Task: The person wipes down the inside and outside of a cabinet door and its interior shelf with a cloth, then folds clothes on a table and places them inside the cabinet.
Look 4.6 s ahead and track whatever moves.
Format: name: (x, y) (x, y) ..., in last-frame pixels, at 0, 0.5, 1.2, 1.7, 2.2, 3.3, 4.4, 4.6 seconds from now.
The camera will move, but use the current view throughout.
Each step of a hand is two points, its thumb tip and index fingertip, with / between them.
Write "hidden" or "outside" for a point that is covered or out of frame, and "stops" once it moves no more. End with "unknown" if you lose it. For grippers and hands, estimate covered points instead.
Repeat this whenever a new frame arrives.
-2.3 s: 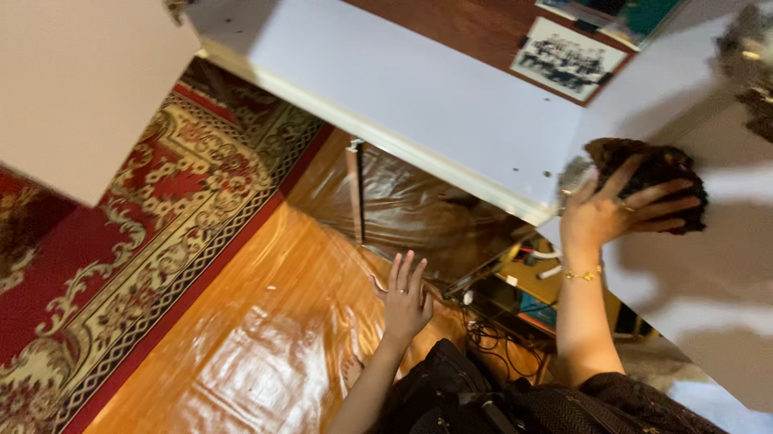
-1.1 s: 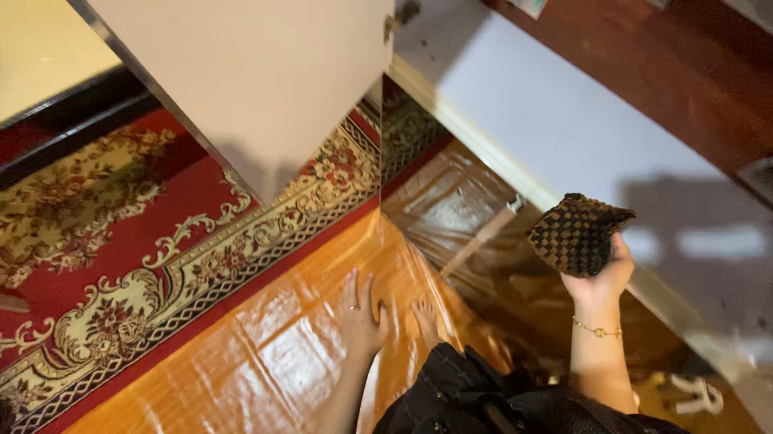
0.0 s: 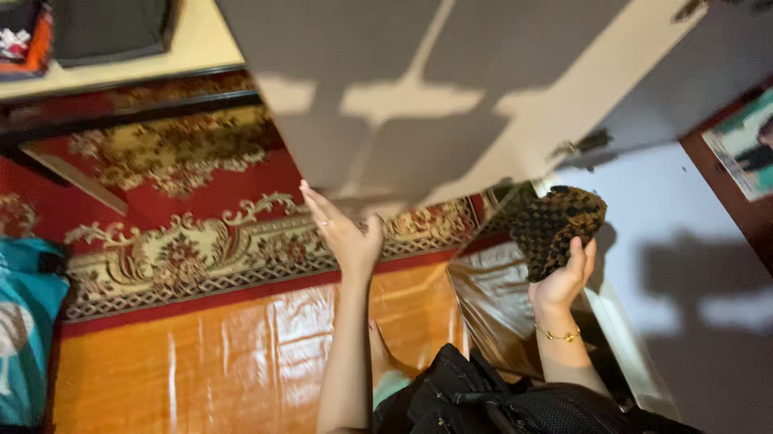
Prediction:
brown checkered cloth: (556, 227) (582, 168) (595, 165) (413, 196) (531, 227) (411, 204) (566, 120) (572, 111)
white cabinet door with metallic edge: (435, 96) (491, 97) (515, 91) (538, 100) (531, 108) (539, 106) (515, 91) (507, 91)
left hand: (367, 215)/(301, 186) (375, 231)/(323, 184) (369, 234)/(324, 180) (367, 239)/(328, 189) (366, 250)/(326, 195) (359, 245)/(322, 193) (463, 241)/(458, 201) (459, 230)/(455, 190)
right hand: (578, 240)/(585, 214) (549, 164)/(594, 163) (512, 174)/(566, 167) (362, 213)/(362, 194) (510, 219)/(549, 221) (359, 220)/(369, 193) (495, 140)/(563, 121) (481, 142)/(546, 103)

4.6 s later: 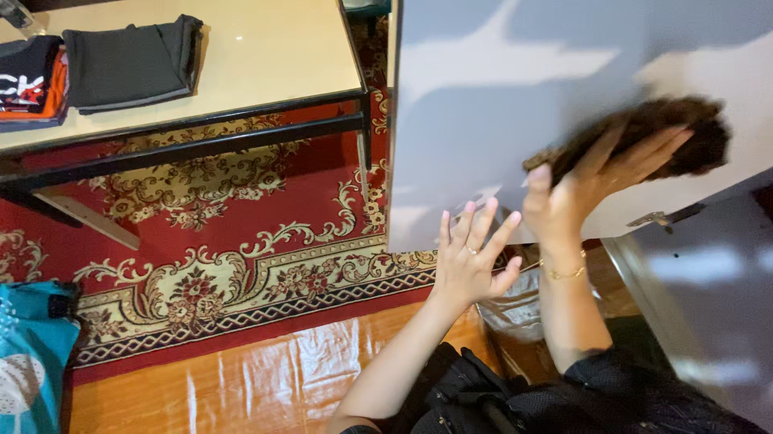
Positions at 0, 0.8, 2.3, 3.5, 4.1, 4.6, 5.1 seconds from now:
brown checkered cloth: (652, 139) (712, 138) (572, 92) (451, 172) (419, 177) (420, 208) (431, 159)
white cabinet door with metallic edge: (556, 108) (543, 105) (506, 63) (582, 108) (548, 112) (555, 113) (558, 110)
left hand: (517, 256)/(515, 216) (501, 246)/(497, 203) (482, 243)/(496, 226) (398, 264)/(383, 230) (390, 266)/(384, 233) (385, 264)/(381, 230) (377, 252)/(364, 220)
right hand: (545, 168)/(623, 130) (618, 158)/(695, 122) (497, 121)/(532, 78) (388, 189)/(410, 165) (358, 202)/(376, 177) (380, 225)/(376, 204) (362, 189)/(371, 158)

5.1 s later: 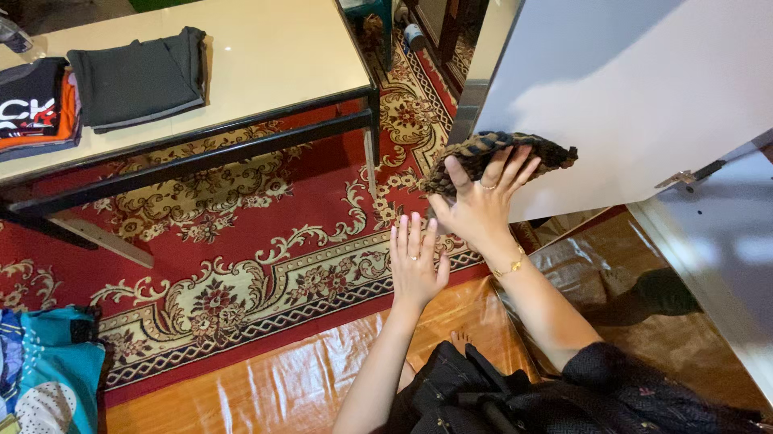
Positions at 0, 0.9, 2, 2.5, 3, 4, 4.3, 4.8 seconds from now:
brown checkered cloth: (501, 157) (486, 183) (475, 200) (507, 144) (563, 62) (516, 135) outside (500, 190)
white cabinet door with metallic edge: (628, 102) (623, 103) (620, 95) (619, 85) (625, 100) (617, 76) (614, 108) (631, 82)
left hand: (443, 250)/(432, 220) (432, 263)/(423, 220) (424, 257)/(415, 215) (426, 255)/(413, 214) stops
right hand: (427, 191)/(451, 160) (430, 210)/(443, 182) (427, 222)/(442, 187) (441, 167)/(468, 135) (488, 101)/(485, 75) (452, 152)/(455, 130) (499, 53)/outside (453, 197)/(469, 180)

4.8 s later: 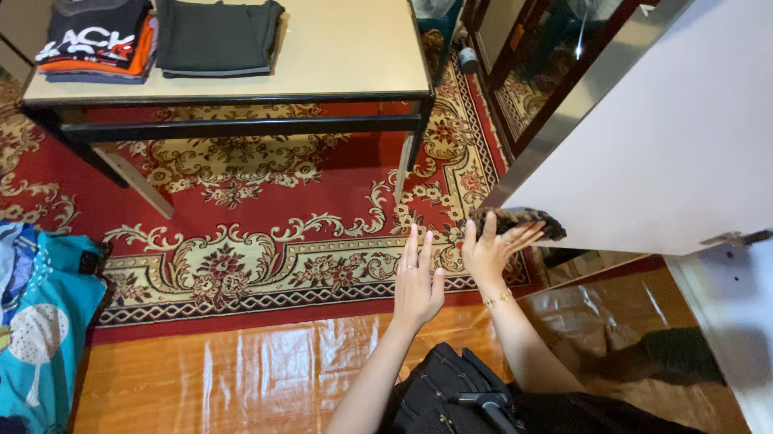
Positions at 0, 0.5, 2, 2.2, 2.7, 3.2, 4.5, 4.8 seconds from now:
brown checkered cloth: (519, 222) (556, 162) (729, 199) (636, 248) (686, 218) (572, 271) (481, 261) (477, 258)
white cabinet door with metallic edge: (670, 139) (653, 130) (594, 146) (573, 144) (572, 143) (559, 146) (623, 161) (620, 147)
left hand: (439, 270)/(426, 232) (439, 265)/(420, 225) (495, 266)/(494, 237) (494, 262)/(486, 234) (487, 267)/(480, 245) (480, 266)/(461, 240) (455, 266)/(444, 224) (454, 256)/(435, 217)
right hand: (470, 220)/(491, 207) (491, 165)/(522, 149) (641, 212)/(714, 185) (595, 243)/(647, 230) (608, 232)/(658, 213) (528, 277)/(554, 267) (436, 271)/(443, 248) (437, 265)/(462, 246)

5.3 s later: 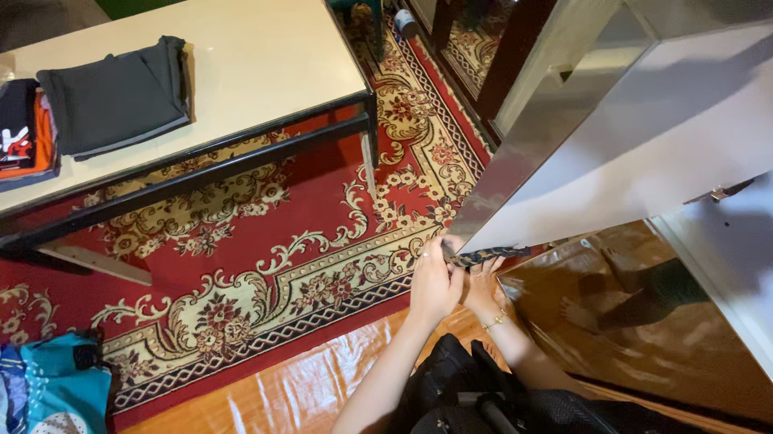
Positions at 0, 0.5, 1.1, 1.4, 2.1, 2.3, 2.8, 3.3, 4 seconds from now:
brown checkered cloth: (487, 254) (489, 256) (510, 249) (553, 245) (470, 254) (536, 242) (576, 212) (598, 211) (602, 198)
white cabinet door with metallic edge: (640, 145) (633, 142) (603, 133) (580, 130) (555, 130) (562, 125) (587, 122) (608, 136) (596, 140)
left hand: (456, 268)/(444, 238) (469, 268)/(434, 237) (438, 256)/(417, 243) (422, 256)/(405, 240) (407, 240)/(386, 220) (412, 237)/(391, 216) (425, 247)/(410, 235) (433, 251)/(409, 231) (431, 252)/(414, 237)
right hand: (449, 272)/(454, 251) (449, 274)/(450, 261) (465, 266)/(472, 251) (513, 256)/(541, 230) (444, 300)/(440, 263) (499, 256)/(512, 226) (538, 217)/(581, 206) (535, 199)/(573, 183) (562, 192)/(627, 199)

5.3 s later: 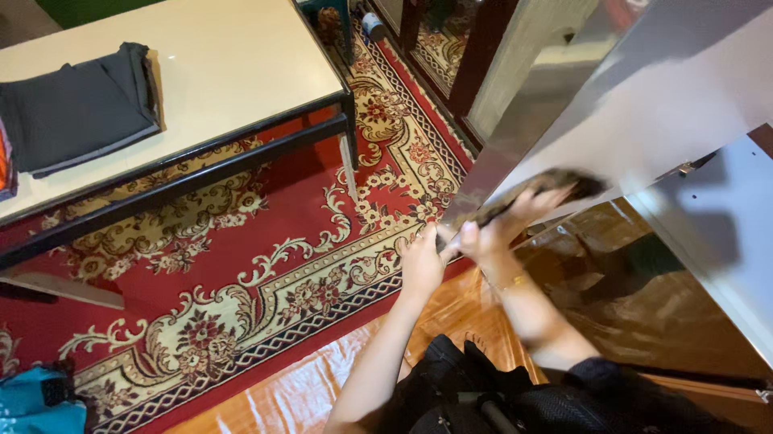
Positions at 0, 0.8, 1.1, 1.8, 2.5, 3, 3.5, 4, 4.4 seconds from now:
brown checkered cloth: (543, 190) (630, 68) (580, 137) (761, 138) (562, 181) (707, 144) (757, 146) (689, 176) outside
white cabinet door with metallic edge: (652, 102) (673, 128) (672, 85) (635, 114) (644, 96) (673, 99) (660, 116) (660, 122) (650, 127)
left hand: (458, 248)/(438, 232) (458, 243)/(434, 226) (460, 245)/(431, 224) (461, 251)/(432, 231) (458, 249)/(438, 241) (467, 251)/(442, 227) (472, 249)/(445, 240) (475, 254)/(446, 247) (472, 255)/(443, 246)
right hand: (476, 220)/(536, 195) (510, 141)/(628, 68) (465, 176)/(535, 139) (639, 131)/(761, 85) (504, 219)/(566, 181) (662, 169)/(738, 148) (721, 134)/outside (633, 202)/(713, 172) outside

